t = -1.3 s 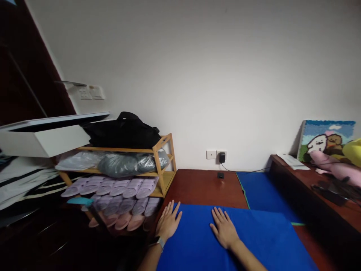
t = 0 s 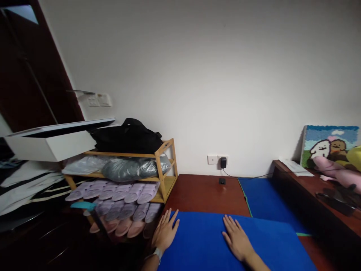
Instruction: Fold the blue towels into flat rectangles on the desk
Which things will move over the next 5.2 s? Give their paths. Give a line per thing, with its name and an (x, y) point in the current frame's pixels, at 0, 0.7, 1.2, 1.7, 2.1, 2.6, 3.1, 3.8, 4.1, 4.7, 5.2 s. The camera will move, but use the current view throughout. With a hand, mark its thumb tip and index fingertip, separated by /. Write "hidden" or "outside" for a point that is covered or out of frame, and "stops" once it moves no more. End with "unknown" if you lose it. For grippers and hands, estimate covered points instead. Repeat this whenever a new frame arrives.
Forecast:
plain blue towel: (228, 245) (230, 250) (233, 251) (229, 251) (233, 250) (232, 249) (230, 252) (235, 262) (229, 260) (233, 261) (234, 263)
left hand: (178, 220)/(177, 210) (179, 219)/(178, 209) (178, 219)/(178, 209) (179, 219)/(178, 208) (179, 219)/(178, 209) (179, 219)/(178, 208) (175, 217)/(175, 209) (176, 251)/(178, 233) (177, 249)/(178, 232) (170, 254)/(172, 239) (171, 261)/(172, 242)
right hand: (219, 231)/(219, 218) (284, 235)/(283, 223) (212, 231)/(214, 217) unknown

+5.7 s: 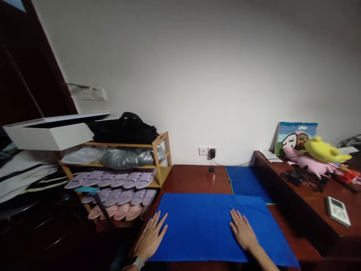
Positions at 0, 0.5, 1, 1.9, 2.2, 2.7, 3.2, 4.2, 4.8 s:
plain blue towel: (215, 224) (216, 227) (214, 221) (211, 221) (211, 222) (214, 219) (215, 221) (214, 216) (213, 220)
left hand: (166, 227)/(167, 214) (167, 218)/(166, 211) (171, 202)/(169, 195) stops
right hand: (230, 224)/(231, 213) (269, 226)/(269, 215) (264, 225)/(262, 215) (255, 205)/(257, 198) (257, 206)/(259, 198) (199, 205)/(202, 196) (261, 206)/(263, 199) (206, 202)/(208, 194) (259, 206)/(260, 198)

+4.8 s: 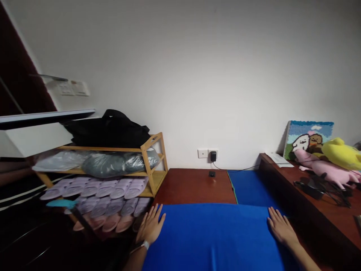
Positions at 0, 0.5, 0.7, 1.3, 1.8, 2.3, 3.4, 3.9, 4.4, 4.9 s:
plain blue towel: (214, 238) (216, 237) (217, 238) (213, 237) (213, 236) (212, 235) (213, 234) (214, 232) (216, 230) (213, 233)
right hand: (267, 219)/(268, 209) (188, 219)/(190, 208) (193, 219)/(196, 206) (258, 216)/(260, 206) (259, 216)/(261, 206) (259, 216)/(262, 206) (258, 216)/(261, 206) (248, 212)/(251, 202) (193, 217)/(197, 205) (259, 217)/(261, 207)

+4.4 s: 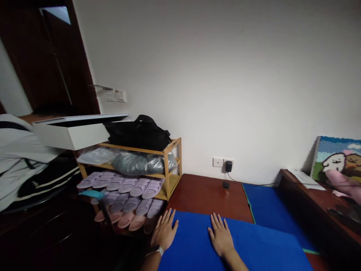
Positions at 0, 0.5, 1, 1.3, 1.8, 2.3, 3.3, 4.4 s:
plain blue towel: (231, 247) (227, 250) (229, 251) (231, 251) (228, 251) (231, 262) (231, 267) (236, 269)
left hand: (176, 221)/(174, 210) (176, 220)/(174, 209) (176, 221)/(175, 209) (177, 221)/(175, 210) (176, 221)/(175, 210) (177, 220)/(175, 209) (177, 220)/(175, 209) (177, 247)/(178, 230)
right hand: (208, 227)/(211, 215) (281, 242)/(284, 231) (278, 240)/(281, 229) (215, 228)/(216, 214) (261, 241)/(261, 229) (280, 242)/(283, 231) (285, 244)/(288, 232) (210, 249)/(210, 228)

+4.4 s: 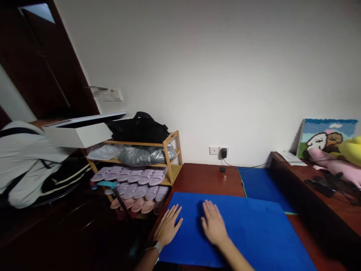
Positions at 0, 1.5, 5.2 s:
plain blue towel: (228, 230) (228, 225) (192, 227)
right hand: (207, 217)/(207, 203) (223, 212)/(224, 201) (182, 195)/(181, 195)

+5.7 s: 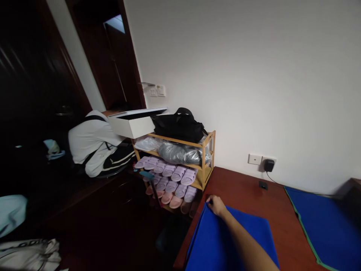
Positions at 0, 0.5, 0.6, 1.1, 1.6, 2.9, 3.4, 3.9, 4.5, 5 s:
plain blue towel: (232, 242) (240, 263) (245, 270) outside hidden (269, 247) (256, 251) (255, 254) (257, 256) (251, 246)
right hand: (209, 205)/(207, 204) (244, 200)/(244, 198) (273, 207)/(269, 203) outside unknown

